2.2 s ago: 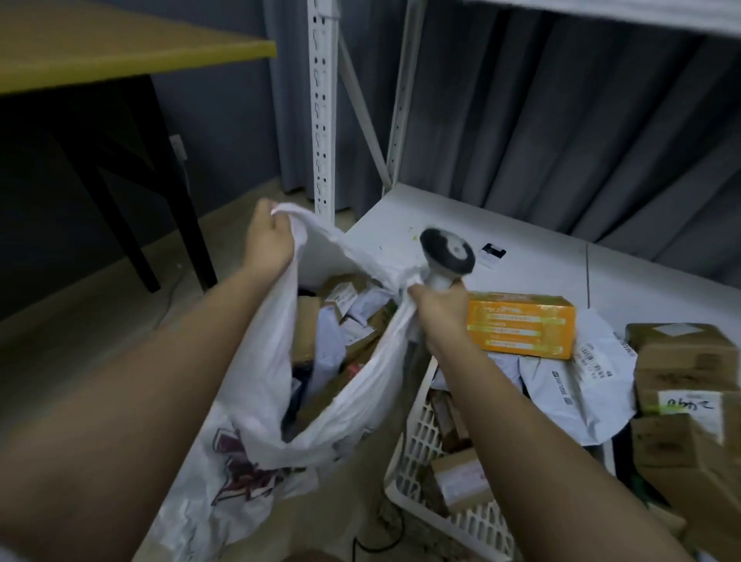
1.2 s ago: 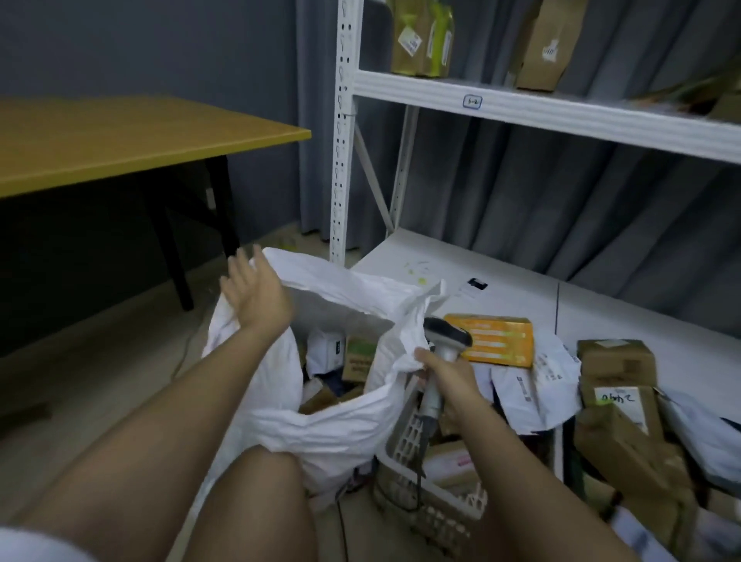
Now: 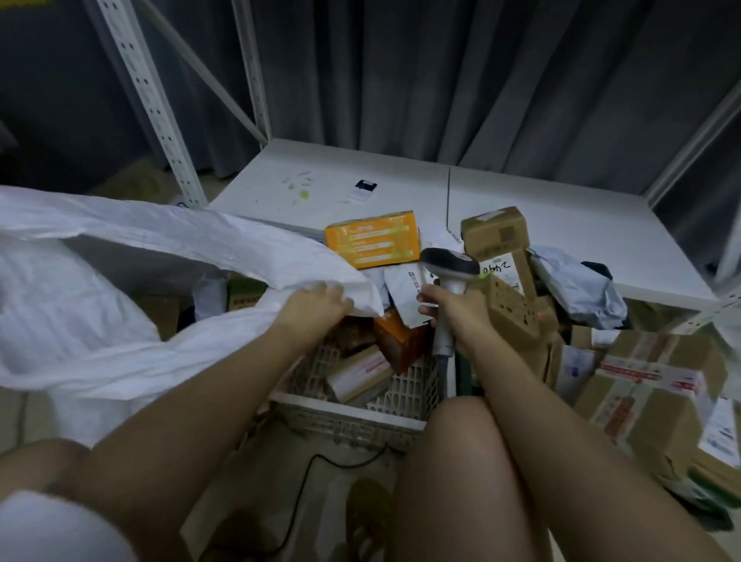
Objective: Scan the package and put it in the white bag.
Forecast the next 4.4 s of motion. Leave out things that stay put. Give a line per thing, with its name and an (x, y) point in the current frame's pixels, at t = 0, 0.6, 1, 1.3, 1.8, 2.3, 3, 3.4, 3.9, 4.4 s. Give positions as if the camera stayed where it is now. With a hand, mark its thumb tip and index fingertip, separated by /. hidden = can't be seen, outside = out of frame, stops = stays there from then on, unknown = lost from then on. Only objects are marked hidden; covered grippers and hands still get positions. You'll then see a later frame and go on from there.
large white woven bag: (145, 301) (125, 336) (73, 337) stops
handheld barcode scanner: (449, 275) (331, 261) (396, 261) (437, 250) (422, 204) (432, 224) (397, 232) (374, 222) (351, 210) (322, 223)
long yellow-orange box: (373, 240) (373, 240) (373, 240) (373, 240) (366, 239) (359, 230) (260, 251) (245, 260) (256, 241) (270, 254)
left hand: (334, 305)/(348, 289) (118, 319)/(115, 309) (290, 270)/(287, 260) (338, 265)/(325, 256) (343, 242)/(318, 230) (309, 226)/(311, 229) (141, 220)/(162, 229) (158, 265)/(144, 249) (201, 248)/(212, 249) (236, 251)/(262, 273)
right hand: (422, 285)/(426, 288) (305, 274)/(310, 276) (373, 276)/(379, 280) (413, 262)/(416, 264) (403, 212)/(413, 210) (413, 215)/(420, 226) (353, 223)/(382, 231) (328, 216)/(349, 227) (314, 215)/(344, 218) (294, 259)/(308, 235)

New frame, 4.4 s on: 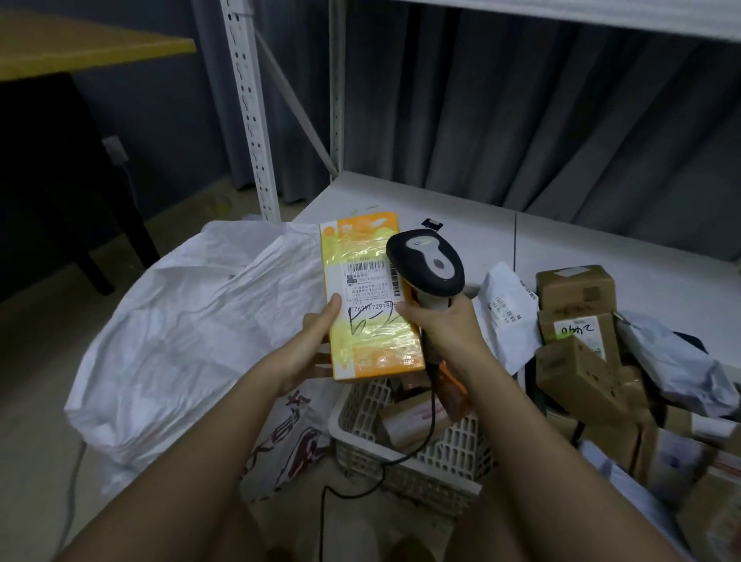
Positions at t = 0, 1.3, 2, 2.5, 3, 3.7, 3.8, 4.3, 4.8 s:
large white woven bag: (203, 348) (203, 348) (203, 348) (223, 380) (244, 380) (266, 371) (260, 370) (242, 350) (243, 330)
handheld barcode scanner: (427, 272) (424, 314) (335, 275) (247, 236) (292, 247) (428, 243) (431, 247) (513, 264) (609, 328)
long yellow-orange box: (368, 295) (336, 306) (146, 231) (125, 225) (125, 249) (246, 235) (276, 285) hidden hidden
left hand: (344, 293)/(355, 313) (337, 326)/(300, 302) (159, 262)/(78, 213) (137, 252)/(55, 203) (136, 272)/(60, 227) (250, 253)/(194, 190) (286, 310)/(250, 243) (381, 288)/(371, 268) (478, 333)/(466, 316)
right hand: (396, 306)/(409, 282) (394, 333)/(414, 350) (304, 290)/(312, 295) (246, 271)/(248, 250) (283, 279)/(290, 269) (415, 293)/(420, 268) (412, 296)/(421, 273) (471, 291)/(486, 284) (568, 348)/(578, 344)

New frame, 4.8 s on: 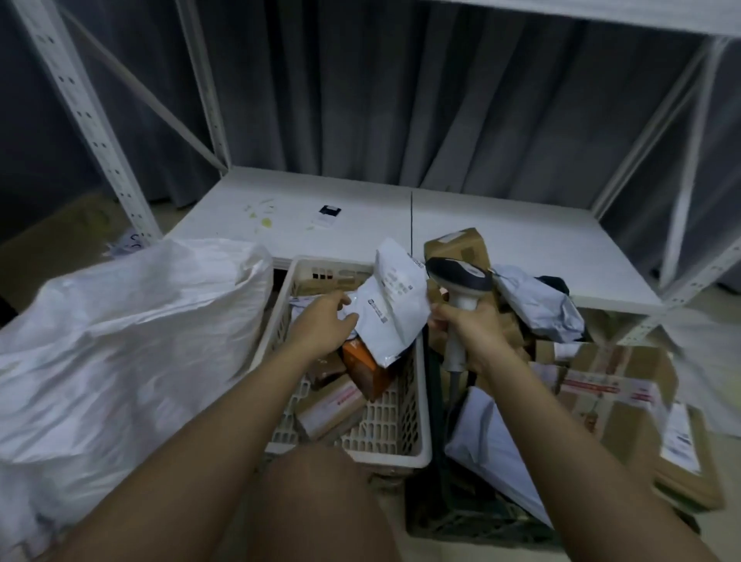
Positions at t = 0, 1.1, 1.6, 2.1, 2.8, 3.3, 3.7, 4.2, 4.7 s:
handheld barcode scanner: (461, 285) (451, 273) (400, 239) (334, 205) (371, 194) (368, 190) (316, 243) (254, 306) (266, 259)
flat white mailer: (388, 301) (373, 290) (281, 253) (184, 244) (204, 301) (206, 304) (169, 284) (153, 278) (124, 260)
left hand: (356, 311)/(347, 297) (349, 263)/(354, 258) (209, 243)/(189, 206) (25, 266)/outside outside (34, 256)/(25, 264) (27, 215)/(15, 239) (1, 203)/(20, 218) outside
right hand: (432, 310)/(439, 304) (421, 282)/(430, 283) (337, 267)/(375, 261) (264, 240)/(314, 216) (300, 225)/(340, 213) (297, 231)/(331, 214) (269, 278)/(287, 275) (204, 346)/(218, 357) (216, 286)/(227, 294)

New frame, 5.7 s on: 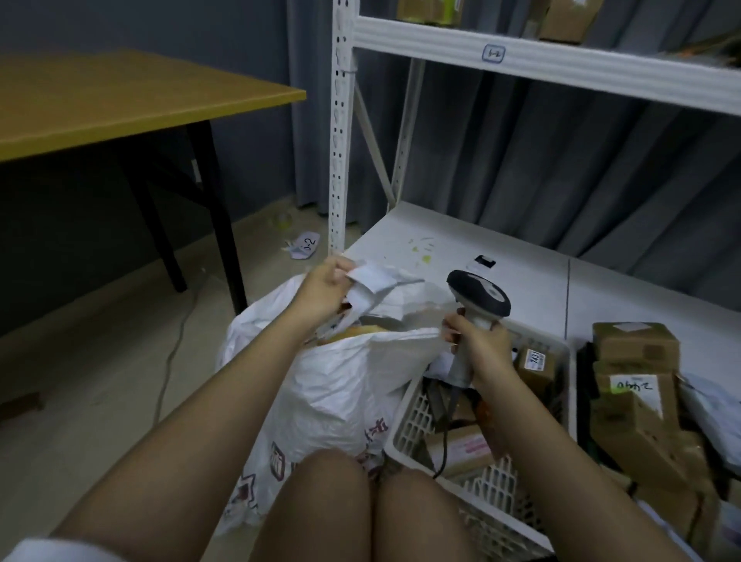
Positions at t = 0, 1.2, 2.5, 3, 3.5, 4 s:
handheld barcode scanner: (478, 302) (482, 419) (583, 383) (567, 381) (595, 382) (560, 345)
flat white mailer: (370, 292) (357, 402) stops
small pale gray mailer: (441, 366) (441, 366) (491, 363) (467, 361) (513, 340) (478, 383)
left hand: (349, 275)/(357, 276) (356, 450)/(369, 416) (503, 372)/(499, 360) (504, 380)/(484, 361) (502, 335)/(506, 339) (452, 343)/(456, 349)
right hand: (449, 320)/(454, 317) (447, 448)/(467, 425) (555, 381)/(568, 382) (539, 382)/(555, 381) (560, 378)/(575, 381) (512, 368)/(526, 351)

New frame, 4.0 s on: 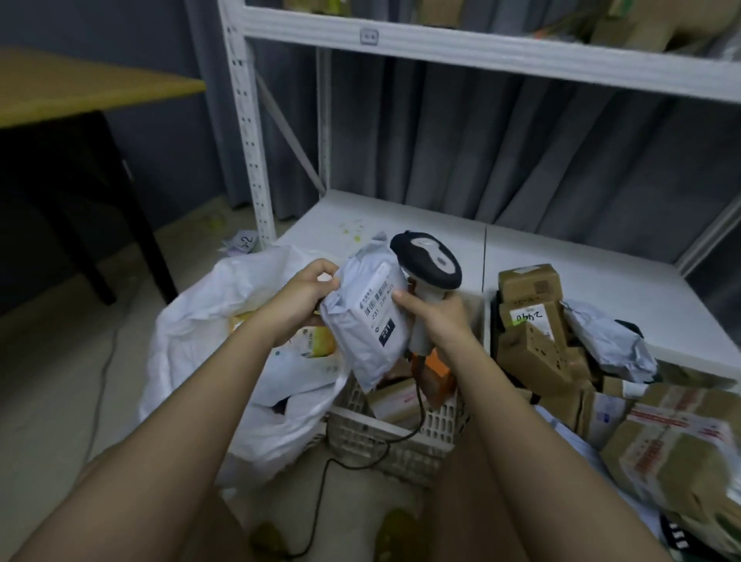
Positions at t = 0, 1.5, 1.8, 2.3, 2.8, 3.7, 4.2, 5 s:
handheld barcode scanner: (426, 269) (341, 304) (373, 294) (414, 308) (455, 321) (462, 310) (485, 318) (341, 296)
small pale gray mailer: (369, 315) (268, 305) (247, 283) (295, 369) stops
small brown box with red-printed tape and white label: (395, 401) (395, 401) (395, 401) (395, 401) (395, 401) (414, 384) (411, 284) (265, 290)
left hand: (338, 281)/(337, 283) (254, 293)/(233, 284) (240, 281)/(216, 271) (283, 342)/(295, 317) (415, 337)/(416, 325) (419, 396)/(392, 368) (399, 295)/(373, 278) (256, 310)/(221, 288)
right hand: (390, 294)/(404, 281) (323, 330)/(335, 340) (350, 308)/(358, 322) (390, 316)/(397, 320) (436, 324)/(448, 320) (444, 313)/(449, 316) (458, 314)/(473, 321) (320, 318)/(333, 329)

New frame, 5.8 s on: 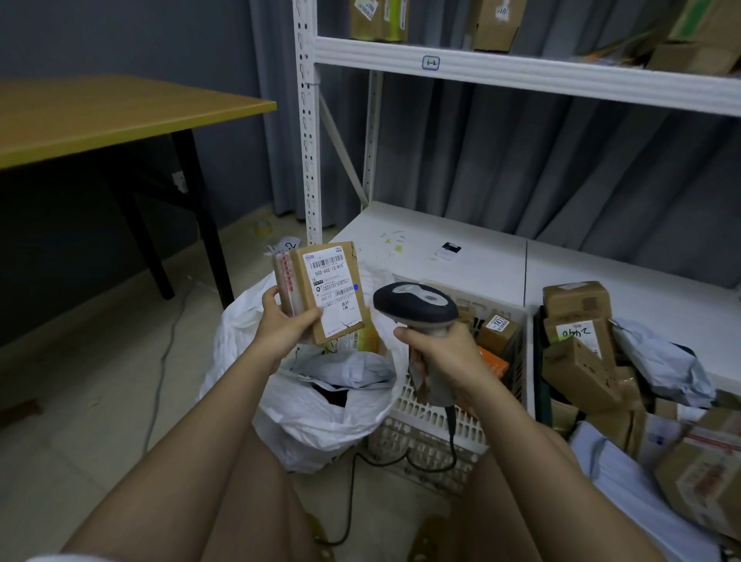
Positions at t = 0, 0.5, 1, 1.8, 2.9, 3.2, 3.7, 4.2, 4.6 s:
large white woven bag: (303, 377) (304, 359) (316, 358) (292, 352) stops
handheld barcode scanner: (416, 312) (423, 327) (446, 319) (542, 324) (552, 336) (545, 311) (446, 311) (418, 383) (426, 382)
small brown box with red-printed tape and white label: (322, 291) (346, 337) (333, 353) (318, 349) stops
orange PRAMY box: (491, 364) (491, 364) (491, 364) (491, 364) (480, 329) (474, 272) (386, 311) (360, 386) (358, 389)
left hand: (319, 310)/(282, 288) (327, 386)/(334, 327) (326, 406)/(328, 353) (469, 316)/(464, 306) (494, 331)/(455, 318) (485, 299)/(436, 257) (392, 364)/(377, 292) (367, 368)/(329, 358) (355, 401)/(320, 380)
right hand: (398, 333)/(410, 347) (387, 340)/(415, 338) (420, 341)/(431, 330) (515, 320)/(520, 328) (528, 337)/(529, 340) (515, 306)/(518, 314) (422, 302)/(429, 316) (379, 404)/(399, 386) (391, 397)/(402, 391)

